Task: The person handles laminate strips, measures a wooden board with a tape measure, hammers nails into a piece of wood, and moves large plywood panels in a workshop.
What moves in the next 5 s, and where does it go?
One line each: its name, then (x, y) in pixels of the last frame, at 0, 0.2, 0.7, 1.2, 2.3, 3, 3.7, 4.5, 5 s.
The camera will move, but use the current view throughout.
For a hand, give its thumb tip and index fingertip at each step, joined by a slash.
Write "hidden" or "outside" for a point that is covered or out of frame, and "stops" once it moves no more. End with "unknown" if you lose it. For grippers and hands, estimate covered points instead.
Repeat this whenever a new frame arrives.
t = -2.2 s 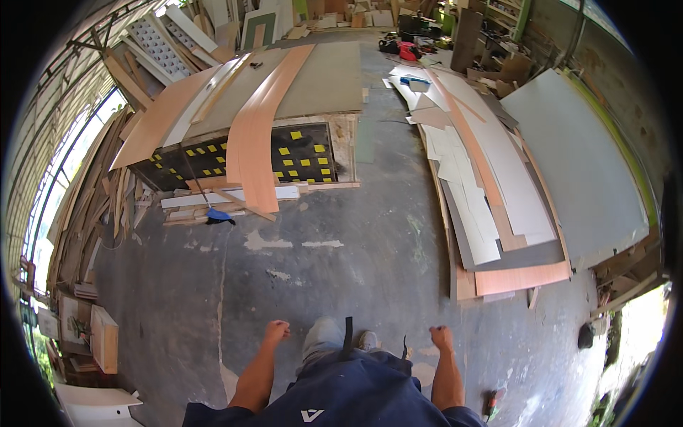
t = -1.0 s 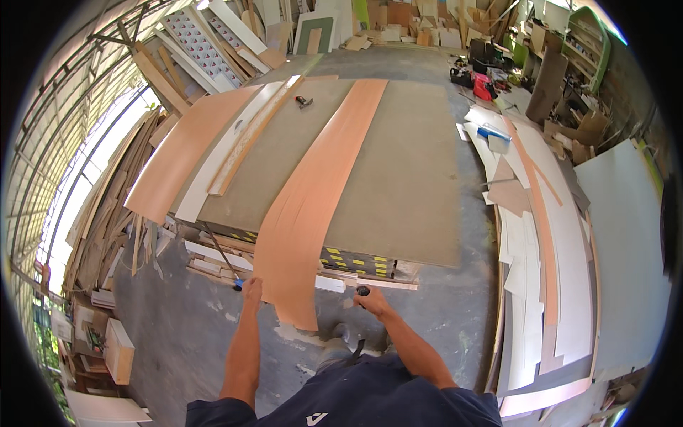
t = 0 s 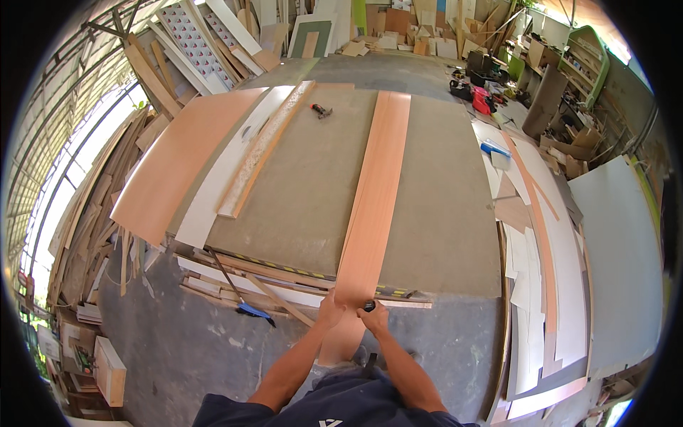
long narrow orange laminate strip: (376, 203) (385, 207) (411, 215) (427, 187) (487, 220) (471, 215) (493, 214) (483, 196) (492, 157)
black and yellow tape measure: (369, 305) (382, 314) (388, 314) (466, 350) (468, 326) (444, 376) (465, 349) (530, 380) (526, 321)
left hand: (344, 303)/(335, 290) (354, 315)/(350, 299) (361, 314)/(355, 297) (382, 298)/(342, 284) (451, 262)/(432, 269) (456, 321)/(425, 304) (465, 293)/(434, 281) (437, 294)/(404, 289) (459, 198)/(431, 191)
right hand: (358, 311)/(367, 304) (370, 319)/(381, 311) (382, 320)/(391, 311) (462, 358)/(464, 344) (463, 331)/(457, 325) (437, 375)/(435, 373) (462, 349)/(460, 347) (527, 371)/(528, 374) (524, 315)/(524, 317)

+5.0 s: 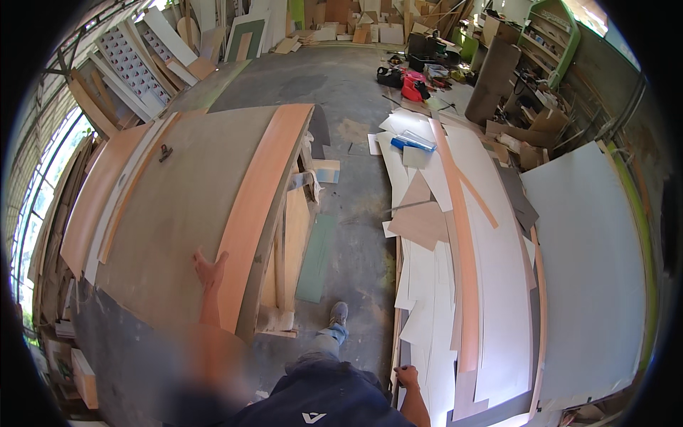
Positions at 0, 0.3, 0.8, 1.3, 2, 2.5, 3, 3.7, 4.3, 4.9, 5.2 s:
long narrow orange laminate strip: (252, 203) (262, 170) (272, 147) (270, 148) (279, 163) stops
black and yellow tape measure: (399, 376) (417, 335) (420, 227) (414, 154) (386, 106) (340, 86) (265, 92) (174, 117) (140, 145) (137, 140) (137, 140)
claw hammer with black and red handle: (165, 153) (165, 153) (165, 153) (165, 153) (165, 153) (165, 153) (165, 153) (165, 153) (176, 175) (150, 143) (143, 130)
left hand: (227, 254)/(200, 249) (275, 188)/(243, 177) (288, 151)/(260, 137) (277, 167)/(253, 149) (291, 110)/(267, 115) (290, 94)/(285, 103) (243, 119)/(244, 122) (177, 162)/(182, 165) (182, 189)/(190, 188) (157, 157)/(158, 160) (152, 139)/(150, 149)
right hand: (396, 369)/(399, 370) (414, 330)/(416, 333) (422, 262)/(426, 269) (412, 163)/(413, 165) (383, 112)/(384, 114) (336, 92)/(339, 92) (263, 100)/(264, 101) (176, 124)/(175, 126) (142, 154)/(138, 157) (149, 141)/(150, 149) (146, 141)/(149, 146)

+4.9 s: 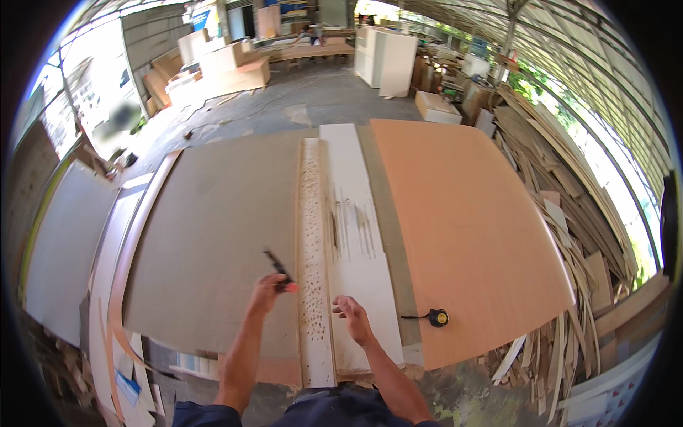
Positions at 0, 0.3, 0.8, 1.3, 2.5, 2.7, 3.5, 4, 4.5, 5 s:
claw hammer with black and red handle: (281, 272) (363, 312) (471, 301) (462, 304) (462, 304) (462, 304) (462, 304) (466, 302) (456, 289) (306, 308)
T-shaped speckled wooden saw fence: (314, 256) (314, 256) (313, 245) (311, 249) (312, 243) (309, 248) (302, 251) (293, 250) stops
white board with saw cuts: (356, 240) (356, 240) (356, 240) (350, 242) (403, 192) stops
left hand: (282, 275)/(285, 277) (360, 326)/(354, 306) (342, 346)/(307, 321) (341, 345)/(306, 322) (345, 353)/(310, 321) (338, 354)/(306, 324) (324, 348)/(297, 321) (295, 341)/(285, 326) stops
right hand: (340, 304)/(339, 298) (375, 315)/(370, 314) (470, 302)/(475, 304) (387, 351)/(404, 340) (436, 262)/(449, 260) (416, 306)/(422, 307) (363, 373)/(370, 371) (463, 312)/(473, 310) (451, 296)/(453, 296) (311, 304)/(311, 311)

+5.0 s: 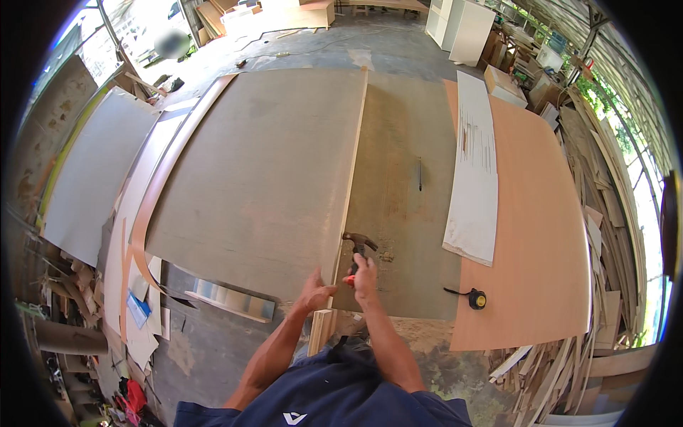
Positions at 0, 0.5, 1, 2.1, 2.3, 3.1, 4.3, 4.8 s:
claw hammer with black and red handle: (356, 257) (356, 260) (374, 265) (358, 263) (342, 265) (335, 265) (305, 253) (336, 229)
T-shaped speckled wooden saw fence: (347, 197) (343, 201) (338, 203) (336, 198) (322, 197) (301, 220) (277, 216) (277, 236)
left hand: (334, 288)/(329, 268) (335, 288)/(332, 267) (331, 289)/(327, 268) (322, 287)/(322, 267) (307, 291)/(305, 271) (269, 337)/(275, 318) (251, 335)/(256, 318) (239, 368)/(242, 350)
right hand: (358, 254)/(356, 260) (360, 259)/(359, 262) (376, 260)/(376, 269) (348, 260)/(344, 266) (347, 259)/(342, 267) (331, 254)/(324, 259) (304, 252)/(301, 257) (334, 225)/(329, 230)

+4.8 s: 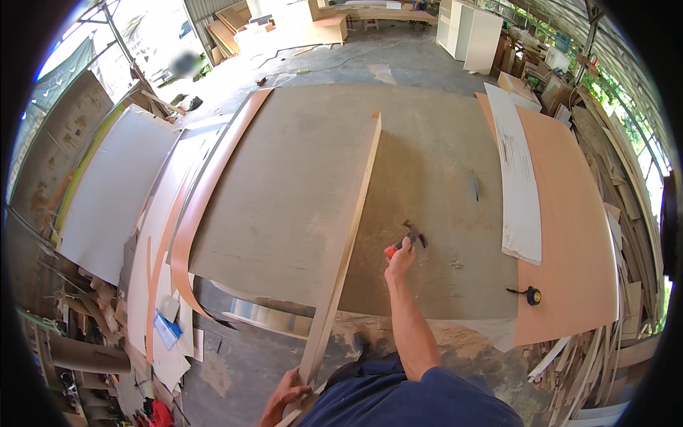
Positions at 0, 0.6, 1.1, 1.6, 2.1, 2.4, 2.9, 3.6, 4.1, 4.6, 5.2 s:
black and yellow tape measure: (533, 296) (533, 296) (533, 296) (533, 296) (533, 296) (533, 296) (533, 296) (511, 303) (525, 303) (501, 275) (453, 251)
claw hammer with black and red handle: (406, 241) (383, 223) (341, 264) (430, 281) (448, 298) (448, 297) (441, 297) (431, 302) stops
T-shaped speckled wooden saw fence: (346, 251) (348, 255) (312, 221) (324, 203) (325, 202) (332, 200) (357, 199) (360, 199) (367, 197) (370, 196) (374, 184)
left hand: (309, 389)/(310, 369) (302, 398)/(306, 378) (293, 345)/(288, 316) (322, 300)/(296, 267) (321, 291)/(296, 268) (333, 286)/(315, 263) (361, 289)/(343, 267) (362, 291)/(347, 269) (374, 293)/(359, 272) (381, 284)/(363, 270) (440, 255)/(441, 245)
right hand: (403, 237)/(397, 242) (385, 219)/(382, 224) (343, 264)/(345, 271) (430, 283)/(428, 287) (447, 302)/(445, 306) (447, 301)/(446, 307) (441, 307)/(451, 302) (503, 315)/(521, 299) (514, 306)/(526, 301) (500, 277)/(497, 275) (440, 261)/(444, 250)

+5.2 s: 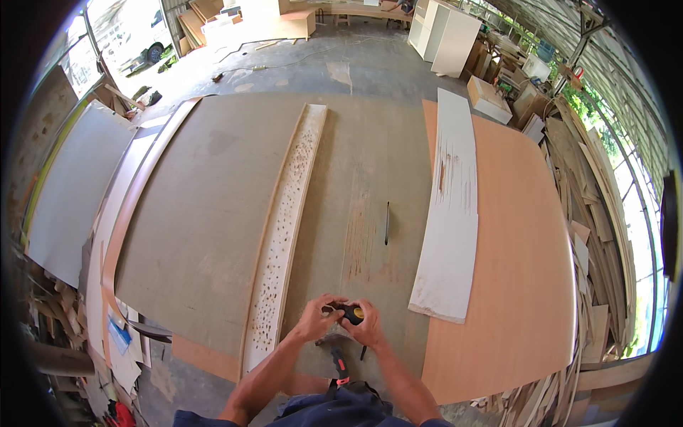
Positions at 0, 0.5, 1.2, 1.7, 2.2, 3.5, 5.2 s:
black and yellow tape measure: (353, 314) (429, 247) (423, 236) (422, 237) (423, 235) (436, 236) (427, 236)
left hand: (342, 312)/(345, 300) (310, 229)/(313, 226) (300, 217)/(301, 215) (284, 287)/(247, 260) (276, 328)/(242, 303) (290, 331)/(257, 306) (281, 328)/(248, 302)
right hand: (344, 318)/(352, 305) (426, 253)/(426, 243) (418, 242)/(418, 237) (418, 240)/(418, 236) (418, 240)/(418, 234) (433, 236)/(432, 236) (423, 238)/(423, 236)

